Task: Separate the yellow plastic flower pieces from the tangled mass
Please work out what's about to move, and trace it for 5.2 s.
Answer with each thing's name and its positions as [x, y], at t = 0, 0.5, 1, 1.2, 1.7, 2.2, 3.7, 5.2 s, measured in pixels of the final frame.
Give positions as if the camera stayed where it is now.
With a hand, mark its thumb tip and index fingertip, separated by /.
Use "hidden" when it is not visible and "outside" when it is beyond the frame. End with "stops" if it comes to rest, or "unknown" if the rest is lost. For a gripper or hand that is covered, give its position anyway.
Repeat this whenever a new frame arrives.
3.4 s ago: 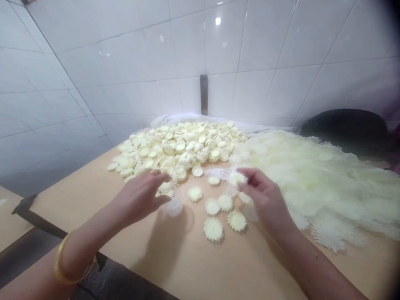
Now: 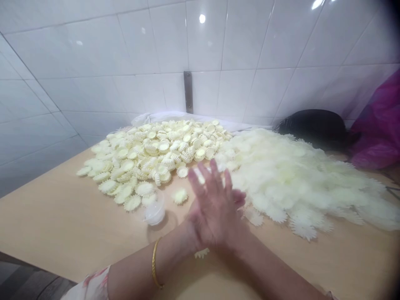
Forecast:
yellow plastic flower piece stack: hidden [211, 197] [201, 193] [206, 188] [207, 190] [212, 189] [209, 202] [201, 177]
left hand: [228, 181]/[246, 176] [215, 184]/[214, 189] [200, 177]/[212, 179] [207, 182]/[214, 183] [210, 185]/[211, 187] [209, 181]/[219, 188] [207, 194]/[208, 198] [201, 175]/[209, 178]
right hand: [186, 209]/[189, 169] [226, 175]/[228, 157] [207, 198]/[196, 183] [212, 191]/[204, 182] [211, 197]/[207, 183] [217, 189]/[212, 188] [215, 189]/[213, 199] [208, 180]/[206, 185]

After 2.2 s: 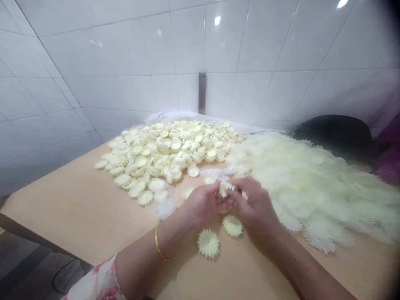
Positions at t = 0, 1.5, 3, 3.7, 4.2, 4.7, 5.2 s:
yellow plastic flower piece stack: [226, 189] [222, 202] [215, 177] [226, 199] [234, 202] [237, 198] [229, 197]
left hand: [222, 181]/[233, 189] [220, 194]/[221, 198] [216, 175]/[222, 178] [233, 193]/[233, 195] [236, 195]/[238, 203] [236, 192]/[242, 211] [241, 205]/[226, 204]
right hand: [231, 190]/[225, 188] [229, 190]/[226, 199] [223, 180]/[220, 185] [232, 204]/[235, 193] [233, 206]/[225, 191] [239, 202]/[235, 200] [239, 200]/[233, 195]

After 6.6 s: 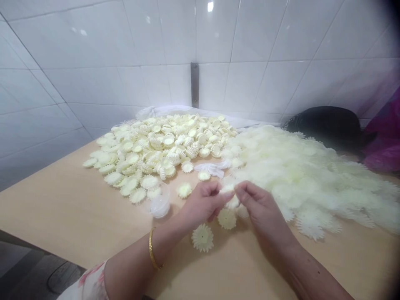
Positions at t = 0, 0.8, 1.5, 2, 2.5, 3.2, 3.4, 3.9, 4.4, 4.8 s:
yellow plastic flower piece stack: [229, 195] [232, 203] [235, 195] [249, 195] [251, 194] [260, 196] [253, 199] [245, 187] [241, 187] [238, 191]
left hand: [231, 192]/[224, 204] [231, 195]/[225, 200] [231, 196]/[227, 201] [159, 192]/[158, 186] [164, 192]/[162, 184] [246, 188]/[232, 203] [239, 183]/[227, 201] [237, 190]/[230, 202] [227, 181]/[222, 200] [233, 189]/[227, 196]
right hand: [235, 188]/[237, 203] [235, 186]/[240, 205] [238, 187]/[234, 197] [247, 182]/[246, 197] [247, 180]/[245, 196] [246, 180]/[249, 197] [242, 185]/[238, 195] [241, 186]/[238, 196] [237, 188]/[235, 193] [238, 184]/[237, 198]

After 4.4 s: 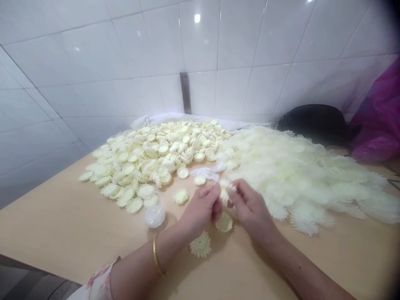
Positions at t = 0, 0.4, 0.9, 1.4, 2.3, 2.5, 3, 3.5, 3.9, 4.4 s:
yellow plastic flower piece stack: [226, 191] [223, 195] [226, 197] [216, 191] [186, 227] stops
yellow plastic flower piece stack: hidden hidden hidden hidden hidden hidden hidden hidden [231, 177] [236, 187]
left hand: [219, 185]/[215, 203] [225, 192]/[220, 199] [237, 205]/[234, 196] [227, 198]/[224, 191] [204, 158]/[205, 166] [202, 158]/[202, 159] [194, 162]/[194, 164] [198, 157]/[196, 155] [229, 181]/[223, 183] [227, 179]/[228, 181]
right hand: [229, 190]/[228, 195] [229, 186]/[230, 201] [232, 185]/[232, 204] [228, 187]/[233, 209] [225, 195]/[227, 209] [228, 193]/[232, 208] [228, 194]/[235, 209] [230, 192]/[228, 203] [237, 186]/[235, 164] [235, 188]/[241, 203]

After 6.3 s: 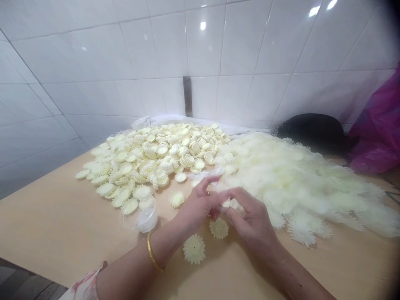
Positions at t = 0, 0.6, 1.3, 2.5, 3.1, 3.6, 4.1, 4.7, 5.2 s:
yellow plastic flower piece stack: [226, 204] [233, 192] [234, 191] [230, 197] [209, 188] [195, 182] [201, 185] [209, 190] [216, 191]
left hand: [228, 194]/[222, 181] [156, 217]/[145, 211] [160, 221]/[153, 217] [227, 191]/[227, 195] unknown
right hand: [224, 206]/[219, 206] [233, 192]/[223, 184] [234, 193]/[226, 183] [227, 199]/[223, 190] [174, 213]/[158, 201] [115, 215]/[129, 208] [187, 199]/[174, 194] [217, 197]/[209, 182] [219, 190]/[220, 194]

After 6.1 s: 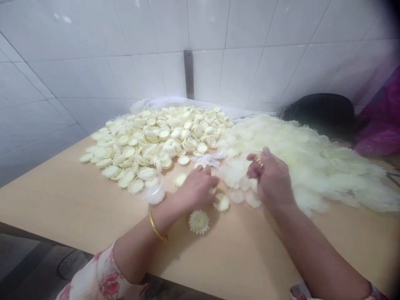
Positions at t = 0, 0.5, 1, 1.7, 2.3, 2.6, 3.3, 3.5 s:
yellow plastic flower piece stack: [259, 159] [234, 163] hidden hidden hidden hidden [228, 161] [233, 160]
left hand: [220, 203]/[215, 193] [225, 176]/[225, 183] [206, 136]/[218, 147] [220, 141]/[248, 145] [220, 153]/[246, 155] [219, 144]/[246, 150] [219, 144]/[241, 154] [224, 156]/[238, 169]
right hand: [262, 145]/[254, 162] [231, 162]/[234, 175] [242, 156]/[231, 147] [229, 164]/[227, 140] [227, 170]/[225, 150] [219, 165]/[218, 143] [231, 168]/[223, 155] [236, 161]/[234, 171]

